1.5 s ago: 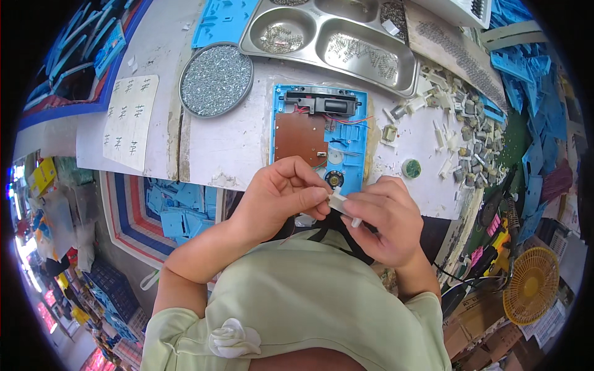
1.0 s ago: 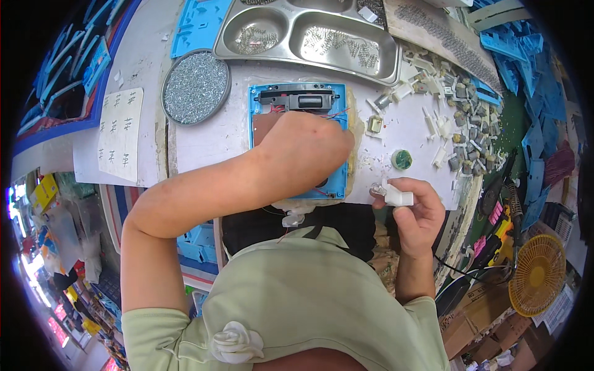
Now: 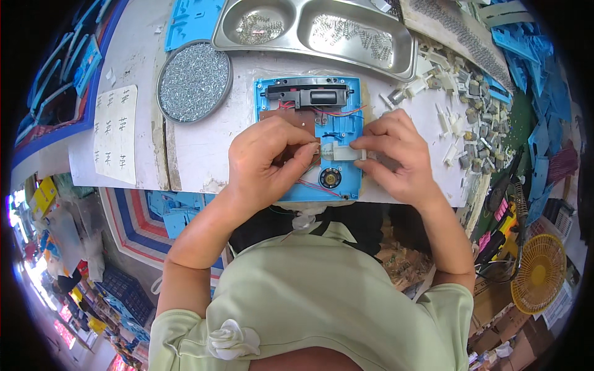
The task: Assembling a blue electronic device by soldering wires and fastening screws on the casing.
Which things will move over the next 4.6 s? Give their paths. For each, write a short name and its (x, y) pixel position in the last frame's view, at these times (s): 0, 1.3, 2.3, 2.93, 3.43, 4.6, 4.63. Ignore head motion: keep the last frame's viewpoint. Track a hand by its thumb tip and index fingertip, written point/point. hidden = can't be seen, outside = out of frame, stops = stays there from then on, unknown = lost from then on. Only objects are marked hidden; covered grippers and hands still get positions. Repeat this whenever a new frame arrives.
small metal motor: hidden (425, 150) (445, 175) (428, 160) (422, 158) (346, 199) (346, 200)
left hand: (309, 147)/(308, 142) (413, 158)/(402, 151) (451, 36)/(447, 28) (367, 148)/(370, 139) (334, 194)/(341, 186) (331, 203)/(331, 194) (331, 204)/(331, 194)
right hand: (362, 163)/(359, 146) (424, 164)/(439, 146) (442, 197)/(452, 178) (426, 175)/(428, 147) (426, 170)/(423, 143) (349, 206)/(353, 196) (349, 206)/(353, 198)

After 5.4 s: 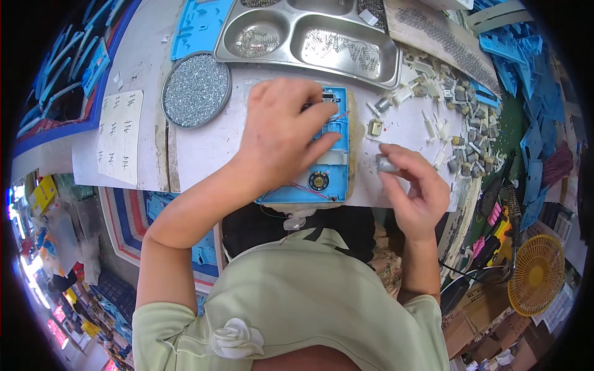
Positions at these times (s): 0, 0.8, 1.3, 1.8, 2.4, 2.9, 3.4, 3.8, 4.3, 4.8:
small metal motor: (386, 164) (337, 130) hidden hidden hidden (334, 127) stops
black-handled soldering iron: hidden hidden hidden hidden hidden hidden (513, 244) (483, 258) (382, 184) (377, 184)
thin red and blue wires: hidden (289, 134) (288, 130) (316, 126) (329, 128) (282, 115) (238, 106) (237, 106) (234, 111) (235, 113)
left hand: (325, 136)/(331, 115) (284, 166)/(290, 153) (284, 163)/(287, 146) (292, 131)/(296, 120) (317, 135)/(321, 122) (316, 133)/(323, 126) (320, 128)/(324, 120) stops
right hand: (379, 173)/(390, 156) (340, 141)/(341, 122) (306, 130)/(299, 118) (327, 130)/(325, 123) (335, 133)/(338, 124) (458, 176)/(462, 172) (526, 239)/(525, 228) (483, 249)/(488, 240) (365, 183)/(378, 167) (362, 182)/(370, 169)

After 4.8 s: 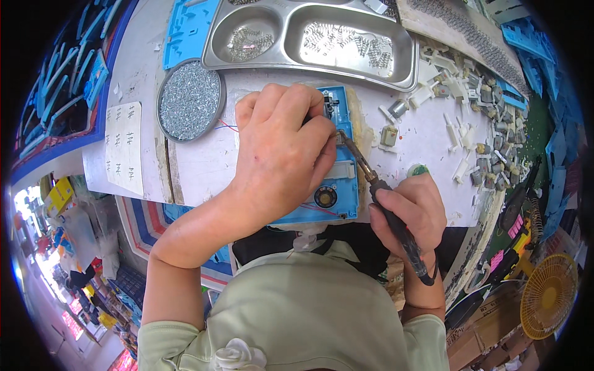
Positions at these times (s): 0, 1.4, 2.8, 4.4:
black-handled soldering iron: (388, 206) (419, 205) (393, 214) (391, 216)
left hand: (321, 143)/(328, 133) (318, 145)/(324, 133) (320, 155)/(329, 146) (320, 155)/(329, 148)
right hand: (372, 201)/(379, 192) (400, 198)/(417, 185) (380, 210)/(387, 201) (376, 207)/(381, 199)

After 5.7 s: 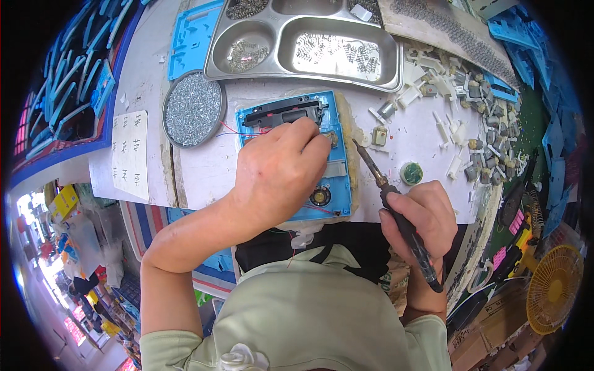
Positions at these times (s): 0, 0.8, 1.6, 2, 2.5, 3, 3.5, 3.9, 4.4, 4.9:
black-handled soldering iron: (399, 211) (404, 207) (327, 116) (375, 131) (359, 190) (354, 190) (358, 190) (360, 188) (352, 183) (360, 188)
thin red and blue wires: (230, 132) (230, 132) (296, 134) stops
left hand: (313, 156)/(320, 148) (266, 143)/(265, 119) (297, 145)/(294, 138) (288, 144)/(283, 141) (288, 143)/(281, 139) (287, 140)/(281, 138) stops
right hand: (385, 205)/(391, 193) (389, 205)/(399, 192) (302, 140)/(301, 81) (342, 140)/(347, 98) (347, 193)/(352, 175) (343, 190)/(341, 173) (348, 192)/(344, 177) (350, 189)/(350, 172) (342, 184)/(339, 167) (350, 189)/(348, 172)

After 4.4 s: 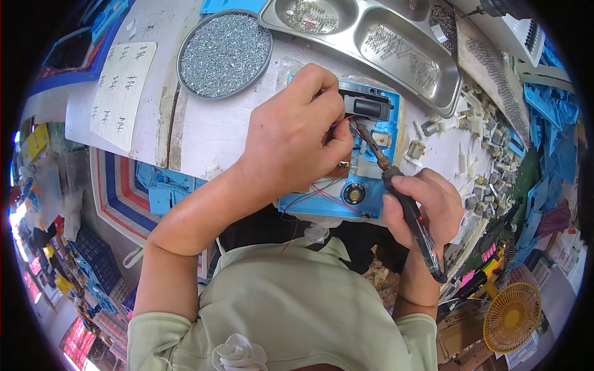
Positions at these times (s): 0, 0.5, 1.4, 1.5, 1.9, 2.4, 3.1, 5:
black-handled soldering iron: (401, 193) (406, 199) (447, 215) (446, 217) (408, 154) (411, 158) (429, 194) (433, 232)
thin red and blue wires: (351, 121) (353, 121) (329, 113) stops
left hand: (335, 123)/(331, 119) (336, 121)/(330, 118) (363, 172)/(372, 162) (362, 167)/(368, 160) (361, 162)/(363, 156) (359, 157)/(357, 153) (353, 167)/(353, 165) (338, 179)/(342, 173)
right hand: (385, 189)/(398, 175) (390, 195)/(405, 183) (429, 216)/(455, 205) (429, 220)/(457, 208) (376, 171)/(412, 129) (377, 162)/(411, 131) (395, 192)/(429, 171) (424, 243)/(435, 223)

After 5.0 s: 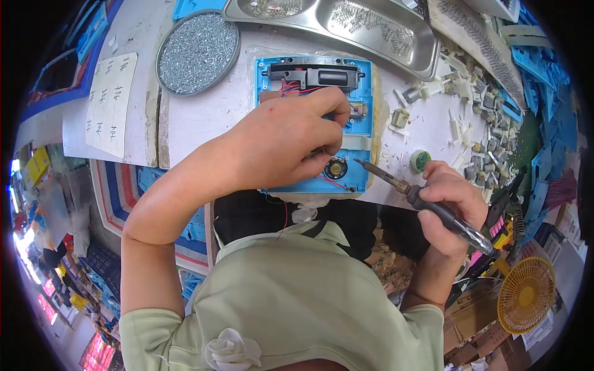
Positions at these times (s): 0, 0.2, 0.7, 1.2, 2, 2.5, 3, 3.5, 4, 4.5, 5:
black-handled soldering iron: (427, 202) (422, 202) (415, 199) (422, 205) (507, 276) hidden hidden hidden hidden hidden hidden
square white motor cover: (400, 120) (400, 120) (400, 120) (400, 120) (400, 120) (400, 120) (380, 117) (360, 115) (360, 108) (363, 108) (365, 107)
left hand: (319, 156)/(321, 150) (325, 155)/(326, 151) (324, 157)/(327, 151) (325, 156)/(326, 152) (304, 156)/(312, 146) (306, 159)/(326, 150) (315, 152)/(335, 137) (331, 135)/(353, 113) (334, 134)/(354, 113) (335, 133)/(351, 111) (337, 129)/(351, 104)
right hand: (418, 215)/(427, 191) (412, 212)/(418, 189) (400, 206)/(405, 186) (412, 208)/(420, 184) (516, 254)/(517, 253) (395, 145)/(403, 138) (368, 111)/(380, 116) (365, 115)/(378, 120) (371, 113)/(385, 113) (371, 110)/(385, 103) (369, 108)/(376, 113)

